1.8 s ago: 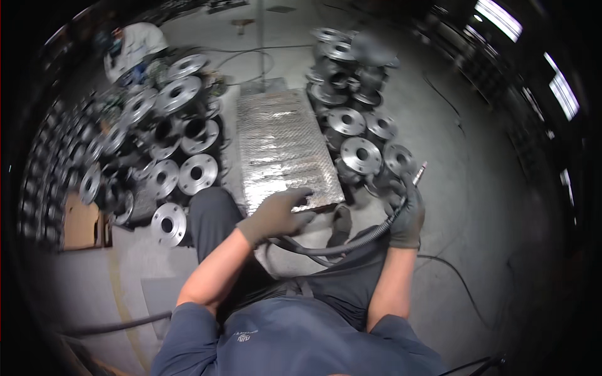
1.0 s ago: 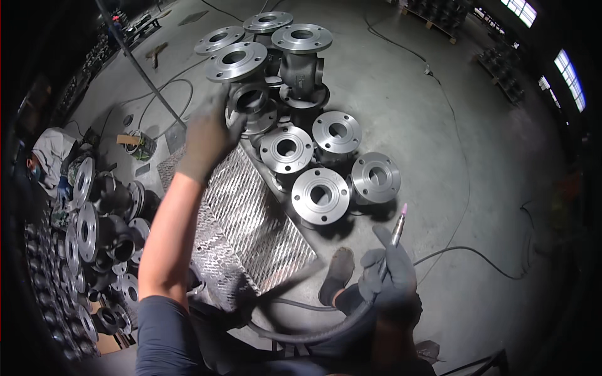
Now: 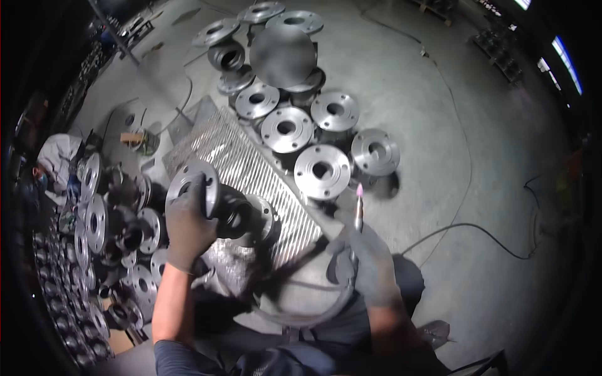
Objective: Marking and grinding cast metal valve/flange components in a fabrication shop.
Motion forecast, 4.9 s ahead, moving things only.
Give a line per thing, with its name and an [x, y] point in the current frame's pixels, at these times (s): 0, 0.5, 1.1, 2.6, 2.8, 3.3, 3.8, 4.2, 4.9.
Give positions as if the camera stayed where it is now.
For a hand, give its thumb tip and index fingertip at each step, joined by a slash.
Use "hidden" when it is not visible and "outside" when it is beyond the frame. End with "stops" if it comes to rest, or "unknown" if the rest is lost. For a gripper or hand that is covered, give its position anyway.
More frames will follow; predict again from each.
cast metal flanged valve body: [226, 211] [261, 258] [219, 264] [225, 271] [219, 267] [220, 268] [214, 265] [213, 253] [214, 266]
pencil grinder with pink tip and hose: [358, 216] [305, 241] [250, 255] [273, 296] [291, 278] [289, 275] [292, 275] [283, 271] [246, 273]
left hand: [214, 209]/[201, 170] [283, 287]/[274, 239] [204, 296]/[163, 260] [221, 310]/[176, 280] [209, 299]/[164, 260] [211, 303]/[173, 262] [191, 276]/[161, 249] [212, 289]/[175, 255] [195, 295]/[168, 257]
right hand: [356, 230]/[340, 215] [296, 249]/[294, 240] [252, 268]/[243, 249] [284, 308]/[269, 285] [297, 291]/[288, 267] [293, 285]/[284, 263] [295, 287]/[290, 262] [286, 283]/[280, 258] [258, 282]/[238, 264]

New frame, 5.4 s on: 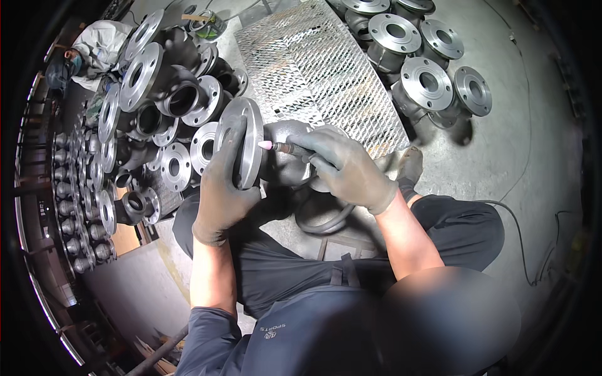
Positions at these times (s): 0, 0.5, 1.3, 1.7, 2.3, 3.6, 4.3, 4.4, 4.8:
cast metal flanged valve body: [282, 153] [277, 153] [280, 147] [281, 135] [284, 142] [282, 138] stops
pencil grinder with pink tip and hose: [294, 150] [285, 155] [333, 148] [371, 156] [366, 159] [377, 157] [330, 145] stops
left hand: [252, 184]/[244, 119] [250, 182]/[237, 119] [249, 173]/[232, 115] [263, 167]/[227, 109] [262, 191]/[239, 129] [258, 145]/[221, 116] [266, 167]/[218, 113] stops
right hand: [317, 161]/[294, 138] [313, 162]/[286, 141] [336, 149]/[322, 119] [375, 171]/[374, 146] [370, 173]/[367, 147] [380, 171]/[379, 147] [335, 156]/[330, 128] [335, 160]/[331, 132] [333, 163]/[328, 136]

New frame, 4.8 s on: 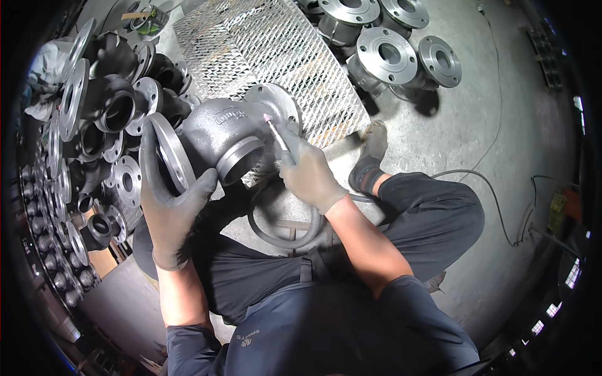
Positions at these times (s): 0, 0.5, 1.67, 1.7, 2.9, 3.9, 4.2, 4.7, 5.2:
cast metal flanged valve body: [222, 137] [228, 140] [219, 143] [219, 142] [301, 109] [257, 139] [263, 142] [242, 160] [235, 158]
pencil grinder with pink tip and hose: [279, 139] [338, 130] [350, 138] [349, 137] [365, 68] [333, 103] [335, 102] [319, 103] [314, 123]
left hand: [210, 176]/[152, 124] [209, 201]/[169, 133] [174, 130]/[154, 108] [170, 127]/[153, 106] [291, 76]/[270, 42] [246, 201]/[185, 146] [269, 218]/[215, 159] [213, 176]/[163, 139] [198, 157]/[162, 136]
right hand: [287, 153]/[279, 124] [341, 149]/[336, 119] [354, 156]/[350, 128] [354, 156]/[351, 127] [349, 76]/[352, 72] [317, 104]/[322, 111] [320, 102]/[321, 109] [306, 111]/[302, 106] [315, 135]/[314, 107]

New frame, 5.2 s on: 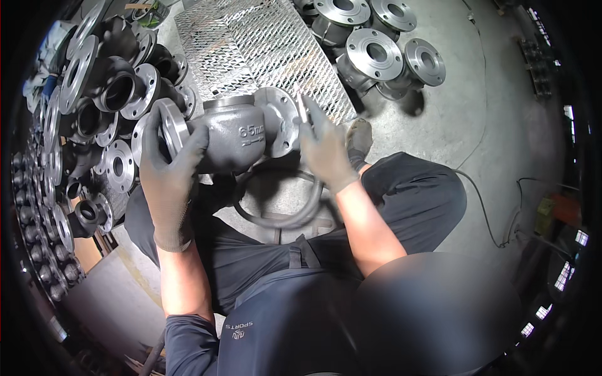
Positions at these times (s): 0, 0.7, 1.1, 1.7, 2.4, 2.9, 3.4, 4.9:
cast metal flanged valve body: [229, 134] [238, 126] [240, 123] [232, 138] [221, 140] [217, 144] [217, 143] [213, 149]
pencil grinder with pink tip and hose: [304, 111] [291, 137] [292, 135] [320, 134] [309, 142] [279, 146] [282, 141] [280, 148]
left hand: [195, 128]/[161, 112] [223, 131]/[172, 100] [230, 158]/[183, 97] [217, 143]/[162, 95] [201, 195]/[160, 136] [203, 192]/[154, 141] [203, 190]/[154, 137] [191, 199]/[147, 144]
right hand: [304, 122]/[305, 97] [293, 143]/[290, 119] [290, 140]/[288, 117] [320, 146]/[318, 120] [312, 152]/[307, 126] [282, 156]/[275, 129] [285, 149]/[278, 122] [294, 156]/[270, 141]

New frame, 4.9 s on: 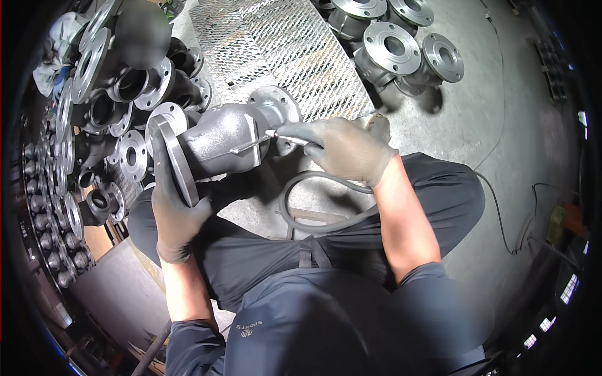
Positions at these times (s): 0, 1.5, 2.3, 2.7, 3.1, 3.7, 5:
cast metal flanged valve body: [226, 139] [227, 107] [231, 131] [240, 117] [249, 110] [250, 87] [295, 80]
pencil grinder with pink tip and hose: [295, 140] [327, 128] [342, 123] [349, 121] [354, 124] [366, 111] [364, 111]
left hand: [202, 188]/[159, 132] [205, 155]/[159, 91] [187, 118]/[161, 100] [219, 126]/[182, 80] [216, 112]/[194, 59] [213, 49]/[238, 13] [273, 106]/[259, 99]
right hand: [309, 149]/[285, 132] [328, 140]/[324, 110] [342, 137]/[340, 110] [348, 137]/[347, 112] [353, 135]/[353, 112] [361, 123]/[359, 107] [357, 122]/[356, 109]

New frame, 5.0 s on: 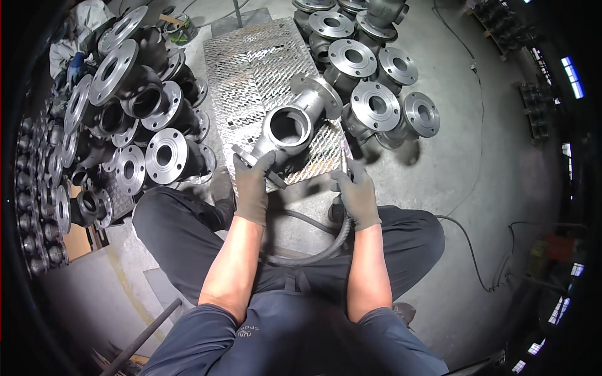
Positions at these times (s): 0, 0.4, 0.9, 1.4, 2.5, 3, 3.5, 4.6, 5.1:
cast metal flanged valve body: [289, 130] [255, 144] [242, 152] [249, 153] [260, 159] [252, 141] [244, 144] [230, 167] [230, 168]
pencil grinder with pink tip and hose: [344, 163] [330, 157] [323, 162] [319, 167] [331, 165] [328, 168] [316, 171] [287, 170] [285, 170]
left hand: [268, 150]/[255, 142] [220, 146]/[208, 137] [224, 167]/[183, 136] [239, 214]/[199, 144] [227, 199]/[227, 139] [223, 166]/[207, 98] [215, 181]/[198, 121] [204, 203]/[171, 154] [198, 203]/[168, 154]
right hand: [337, 172]/[338, 160] [324, 170]/[324, 154] [323, 176]/[324, 156] [321, 177]/[322, 154] [333, 178]/[335, 154] [329, 181]/[331, 157] [319, 181]/[321, 156] [288, 178]/[284, 159] [286, 174]/[280, 155]

